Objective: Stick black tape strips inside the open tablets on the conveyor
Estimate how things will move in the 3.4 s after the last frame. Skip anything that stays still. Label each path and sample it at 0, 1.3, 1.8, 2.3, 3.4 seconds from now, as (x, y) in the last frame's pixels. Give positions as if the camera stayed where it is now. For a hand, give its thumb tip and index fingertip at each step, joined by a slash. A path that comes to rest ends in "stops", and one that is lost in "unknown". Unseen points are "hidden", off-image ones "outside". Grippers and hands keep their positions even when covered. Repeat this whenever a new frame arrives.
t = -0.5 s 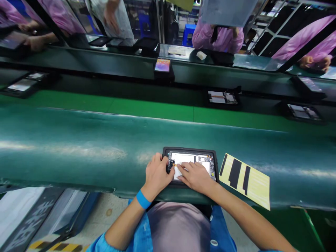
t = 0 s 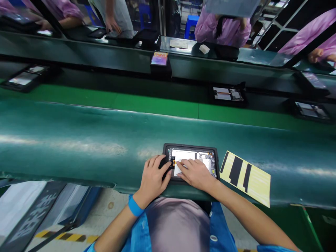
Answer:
left hand: (168, 170)/(171, 163) (172, 176)/(175, 164) (172, 176)/(175, 164) (172, 177)/(175, 165) (177, 179)/(177, 164)
right hand: (178, 174)/(177, 163) (177, 178)/(175, 164) (181, 177)/(177, 163) (180, 178)/(176, 164) (175, 161)/(177, 162)

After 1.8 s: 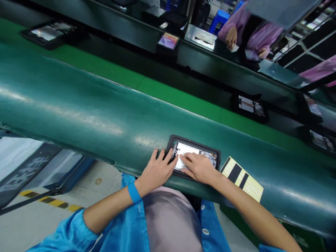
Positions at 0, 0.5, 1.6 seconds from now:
right hand: (181, 170)/(179, 157) (180, 171)/(178, 157) (179, 154)/(180, 155)

